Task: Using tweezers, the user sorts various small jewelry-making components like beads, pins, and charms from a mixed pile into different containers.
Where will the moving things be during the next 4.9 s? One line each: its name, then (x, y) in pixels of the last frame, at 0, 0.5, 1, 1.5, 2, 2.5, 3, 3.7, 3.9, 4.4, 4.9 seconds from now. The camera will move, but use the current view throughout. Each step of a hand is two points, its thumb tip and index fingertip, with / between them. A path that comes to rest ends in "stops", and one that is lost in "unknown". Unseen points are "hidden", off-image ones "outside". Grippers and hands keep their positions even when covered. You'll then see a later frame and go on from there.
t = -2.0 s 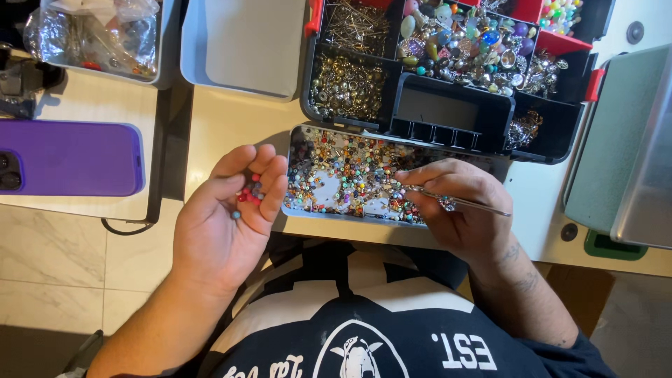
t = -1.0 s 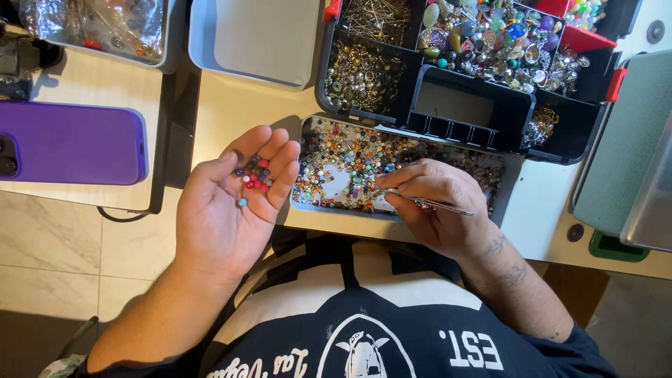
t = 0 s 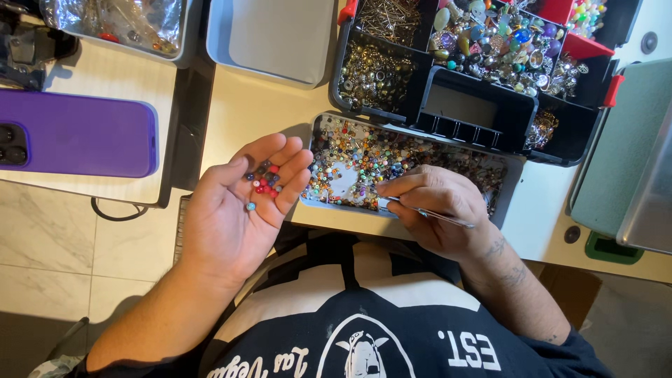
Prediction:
metal tweezers: (422, 210) (427, 203) (426, 202) (444, 220) (378, 214) (370, 211) (403, 205) (461, 192) (428, 200) (422, 195) (425, 194)
handful of colorful beads: (264, 182) (267, 183) (268, 185) (292, 186) (254, 172) (247, 177) (268, 186) (269, 171) (256, 180) (265, 183) (271, 185)
small green bead: hidden hidden hidden (330, 185) (242, 189) (237, 194) (255, 202) hidden hidden hidden hidden
left hand: (247, 164)/(278, 141) (250, 165)/(282, 144) (251, 167)/(283, 148) (278, 165)/(319, 146) (236, 149)/(265, 125) (227, 157)/(256, 135) (251, 167)/(283, 144) (259, 150)/(287, 120) (243, 147)/(266, 128) (255, 156)/(281, 133) (262, 159)/(291, 135)
right hand: (392, 205)/(404, 202) (397, 195)/(411, 192) (396, 194)/(411, 192) (418, 219)/(429, 204) (350, 214)/(365, 209) (341, 213)/(360, 204) (380, 209)/(400, 197) (424, 193)/(445, 182) (396, 196)/(413, 192) (389, 193)/(408, 188) (396, 192)/(413, 188)

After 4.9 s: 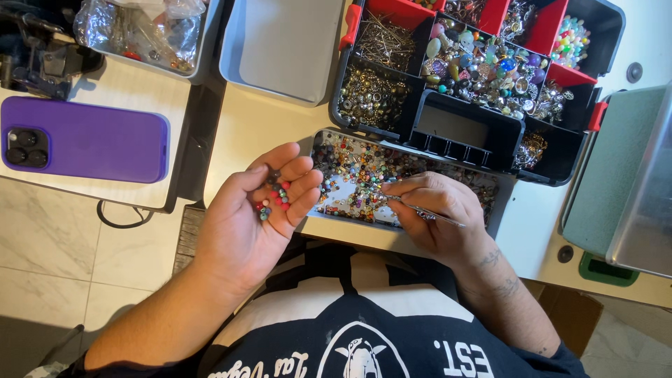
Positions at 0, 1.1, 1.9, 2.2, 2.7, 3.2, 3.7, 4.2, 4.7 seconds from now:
metal tweezers: (418, 209) (421, 203) (423, 207) (425, 207) (430, 202) (416, 184) (388, 190) stops
handful of colorful beads: (273, 195) (277, 192) (255, 186) (261, 188) (266, 194) (267, 196) (257, 189) (263, 192) (265, 195)
left hand: (265, 171)/(294, 150) (265, 170)/(297, 149) (243, 163)/(272, 140) (248, 165)/(278, 143) (252, 172)/(285, 150) (251, 171)/(288, 152) (241, 165)/(275, 145) (248, 169)/(282, 149) (251, 172)/(285, 153)
right hand: (390, 207)/(407, 203) (391, 201)/(407, 194) (395, 204)/(410, 199) (395, 204)/(411, 199) (401, 203)/(417, 193) (390, 187)/(419, 176) (366, 197)/(378, 181) stops

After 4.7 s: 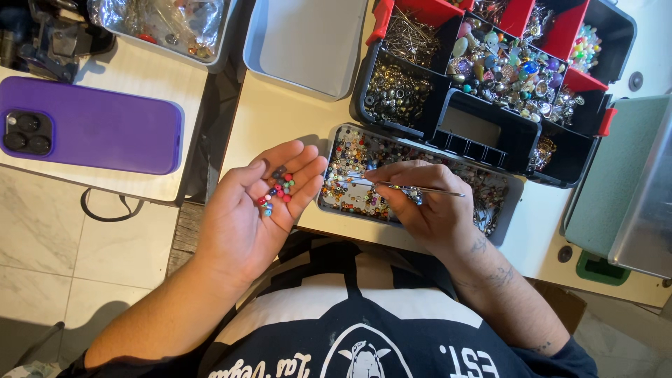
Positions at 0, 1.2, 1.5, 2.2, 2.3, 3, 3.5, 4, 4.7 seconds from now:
metal tweezers: (403, 186) (385, 188) (387, 188) (465, 175) (436, 175) (400, 176) (420, 201) (415, 169) (407, 171)
handful of colorful beads: (277, 190) (276, 184) (275, 184) (278, 179) (265, 176) (258, 177) (284, 179) (270, 174) (268, 176)
left hand: (265, 166)/(298, 147) (262, 162)/(298, 142) (261, 161)/(296, 141) (266, 156)/(302, 135) (251, 153)/(282, 130) (242, 152)/(272, 131) (271, 156)/(309, 133) (256, 151)/(288, 129) (255, 153)/(285, 132)
right hand: (380, 193)/(396, 182) (359, 189)/(377, 182) (359, 189)/(378, 182) (428, 173)/(464, 165) (391, 171)/(419, 162) (365, 170)/(384, 167) (396, 202)/(425, 191) (381, 162)/(403, 162) (374, 165)/(395, 162)

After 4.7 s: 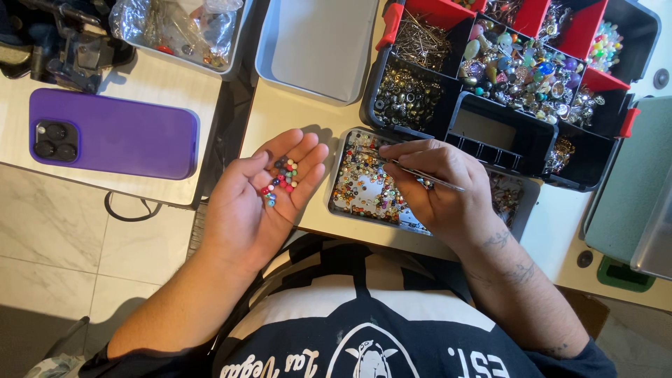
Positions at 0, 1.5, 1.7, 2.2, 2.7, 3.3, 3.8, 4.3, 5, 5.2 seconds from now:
metal tweezers: (418, 173) (412, 161) (419, 163) (477, 174) (435, 173) (454, 207) (468, 177) (458, 172) (454, 173) (453, 174)
handful of colorful beads: (280, 178) (284, 179) (284, 181) (300, 185) (298, 185) (314, 192) (306, 189) stops
small white bead: hidden hidden hidden hidden hidden (351, 177) (315, 170) (316, 170) (314, 171) (310, 169)
left hand: (267, 156)/(296, 136) (271, 158)/(299, 136) (271, 160)/(302, 138) (289, 164)/(322, 141) (288, 164)/(317, 140) (305, 171)/(339, 150) (296, 170)/(325, 145) (297, 171)/(326, 146) (294, 171)/(324, 146) (291, 170)/(320, 145)
right hand: (384, 167)/(405, 165) (377, 160)/(400, 155) (388, 164)/(412, 159) (448, 174)/(481, 164) (399, 170)/(424, 169) (423, 205)/(457, 194) (431, 172)/(456, 168) (424, 166)/(445, 165) (419, 166)/(442, 166) (418, 169)/(441, 169)

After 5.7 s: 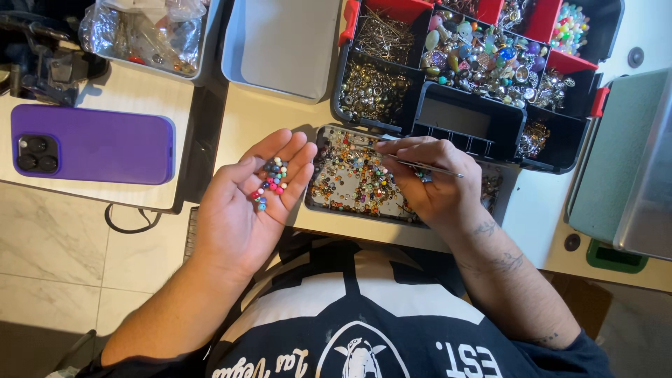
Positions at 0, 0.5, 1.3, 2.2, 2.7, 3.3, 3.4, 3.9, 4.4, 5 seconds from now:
metal tweezers: (414, 164) (462, 194) (429, 169) (491, 190) (435, 185) (424, 184) (423, 185) (452, 208) (494, 200) (445, 188)
handful of colorful beads: (271, 181) (299, 185) (283, 180) (298, 183) (256, 178) (269, 177) (273, 178) (327, 184) (286, 180) (252, 156)
left hand: (256, 162)/(286, 135) (290, 168)/(325, 142) (270, 161)/(299, 134) (285, 164)/(319, 141) (239, 145)/(251, 151) (251, 155)/(279, 138) (256, 157)/(284, 139) (319, 161)/(353, 144) (274, 153)/(293, 139) (235, 139)/(249, 113)
right hand: (384, 163)/(402, 159) (424, 194)/(449, 176) (397, 160)/(413, 159) (441, 188)/(476, 173) (398, 182)/(416, 175) (396, 180)/(411, 177) (393, 181)/(408, 178) (413, 194)/(434, 192) (459, 195)/(452, 182) (418, 187)/(416, 162)

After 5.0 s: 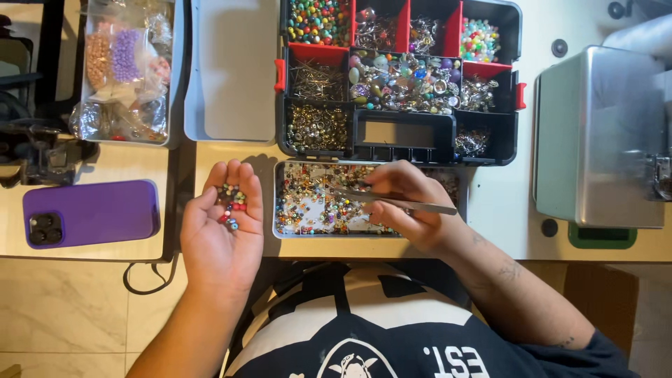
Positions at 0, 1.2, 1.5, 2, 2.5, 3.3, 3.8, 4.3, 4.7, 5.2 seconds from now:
metal tweezers: (399, 202) (377, 217) (373, 215) (355, 219) (377, 213) (378, 201) (379, 203) (381, 202) (385, 197) (358, 209)
handful of colorful beads: (230, 203) (256, 212) (253, 214) (249, 213) (253, 220) (257, 216) (256, 217) (252, 218) (219, 212) (251, 222)
left hand: (213, 191)/(223, 166) (240, 199)/(261, 173) (238, 201)/(257, 175) (233, 199)/(251, 177) (237, 207)/(259, 184) (242, 203)/(265, 180) (240, 202)/(263, 181) (238, 203)/(261, 181) (201, 200)/(221, 175) (236, 206)/(263, 181)
right hand: (374, 205)/(370, 184) (347, 212)/(347, 210) (342, 215)/(344, 205) (335, 219)/(334, 215) (346, 213)/(347, 207) (350, 195)/(349, 194) (352, 198)/(353, 198) (352, 195)/(351, 196) (355, 196)/(358, 196) (330, 210)/(337, 202)

